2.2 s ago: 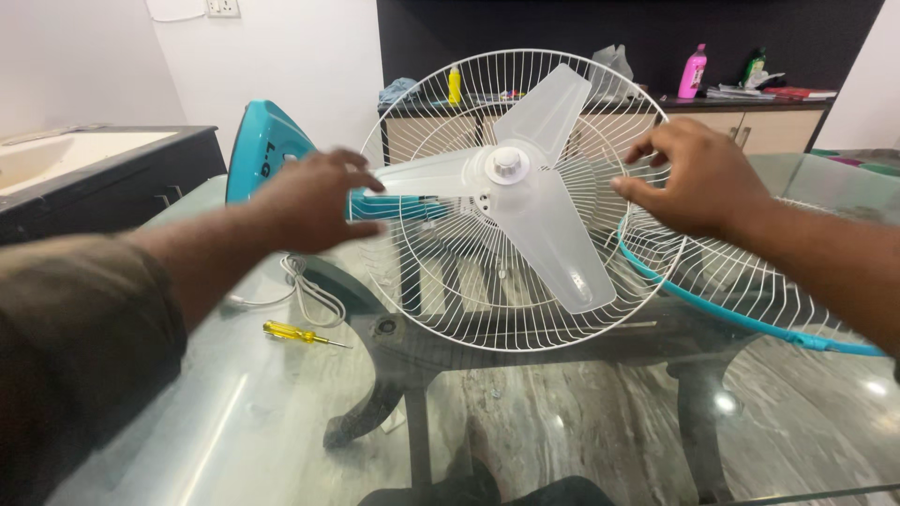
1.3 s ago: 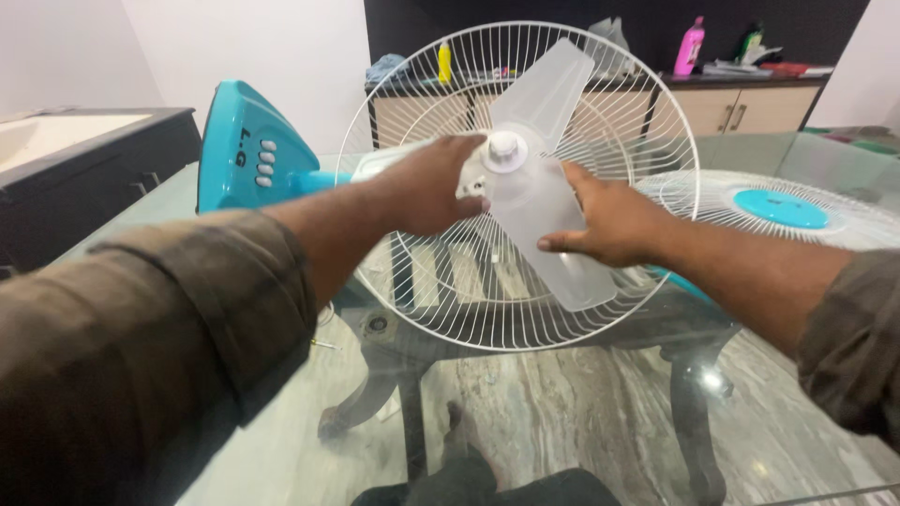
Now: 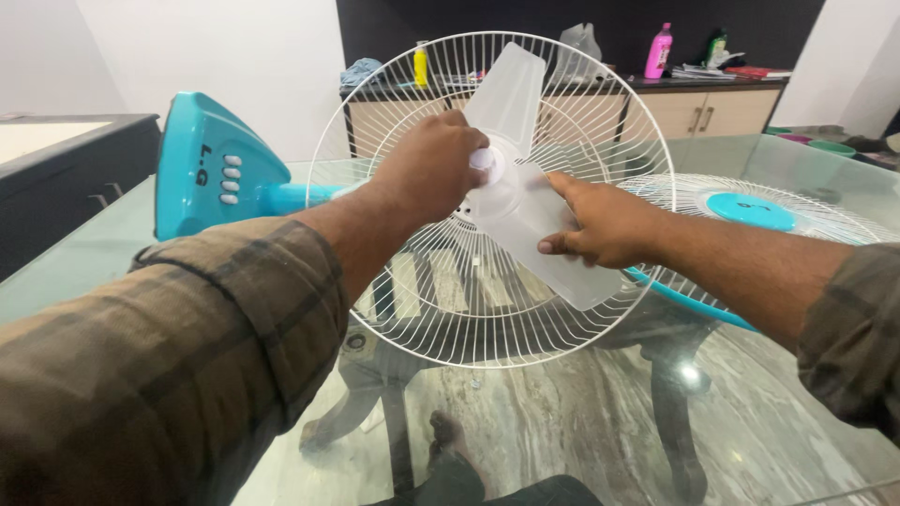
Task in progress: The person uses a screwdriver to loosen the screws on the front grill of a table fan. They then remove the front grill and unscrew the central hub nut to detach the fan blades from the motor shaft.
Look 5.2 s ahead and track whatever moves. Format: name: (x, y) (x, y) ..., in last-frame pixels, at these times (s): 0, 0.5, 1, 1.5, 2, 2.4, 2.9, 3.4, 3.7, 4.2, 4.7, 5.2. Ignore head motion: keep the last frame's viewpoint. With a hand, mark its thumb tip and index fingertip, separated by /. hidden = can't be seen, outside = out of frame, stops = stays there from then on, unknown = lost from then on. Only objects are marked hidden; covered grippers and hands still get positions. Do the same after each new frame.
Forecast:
left hand: (487, 180)/(484, 150) (485, 182)/(492, 156) (498, 180)/(474, 147) (504, 174)/(470, 157) (498, 179)/(483, 155) (500, 174)/(455, 156) (503, 165)/(468, 163) (485, 179)/(495, 146) (509, 173)/(461, 157) (486, 174)/(497, 152) (485, 169)/(451, 119) (488, 169)/(437, 120)
right hand: (532, 250)/(537, 181) (541, 251)/(545, 179) (533, 256)/(544, 192) (527, 261)/(543, 196) (546, 247)/(545, 185) (548, 239)/(555, 173) (527, 274)/(571, 177) (582, 236)/(576, 146) (566, 228)/(575, 152) (610, 183)/(559, 163) (544, 289)/(469, 268) (560, 228)/(548, 205)

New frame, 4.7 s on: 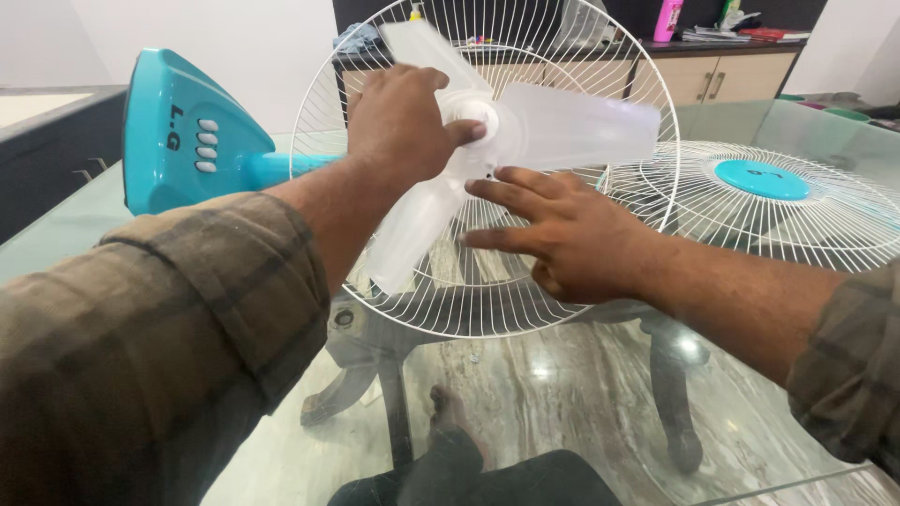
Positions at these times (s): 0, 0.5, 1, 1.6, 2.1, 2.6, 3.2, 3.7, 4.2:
left hand: (478, 132)/(441, 78) (481, 131)/(426, 79) (458, 125)/(398, 103) (390, 112)/(381, 63) (381, 106)/(364, 62) (467, 190)/(506, 144) (464, 195)/(477, 152) (468, 199)/(461, 151) (426, 205)/(420, 149)
right hand: (541, 258)/(463, 237) (557, 193)/(546, 169) (555, 236)/(560, 155) (562, 243)/(555, 155) (566, 237)/(556, 152) (533, 251)/(537, 165) (518, 267)/(520, 181) (523, 254)/(528, 171) (533, 216)/(553, 166)

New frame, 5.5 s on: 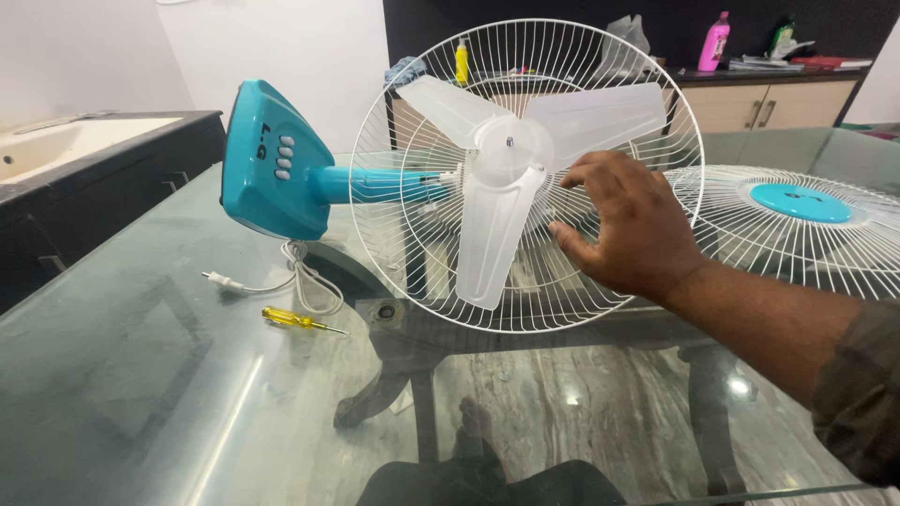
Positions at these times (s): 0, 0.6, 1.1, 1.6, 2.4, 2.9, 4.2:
translucent white three-blade fan propeller: (510, 148) (510, 148) (510, 148) (510, 148) (532, 157) (530, 123) (437, 222)
white plastic hub nut: hidden (278, 262) (225, 305) (212, 332) stops
left hand: (394, 487)/(406, 465) (306, 261)/(298, 259) (248, 311)/(235, 298) (377, 258)/(371, 254) (524, 145)/(524, 169) (515, 114)/(503, 133) (408, 209)/(425, 221)
right hand: (558, 232)/(572, 183) (565, 244)/(577, 203) (573, 250)/(583, 209) (563, 220)/(584, 205) (562, 155)/(555, 181) (569, 135)/(549, 179) (541, 329)/(544, 303)

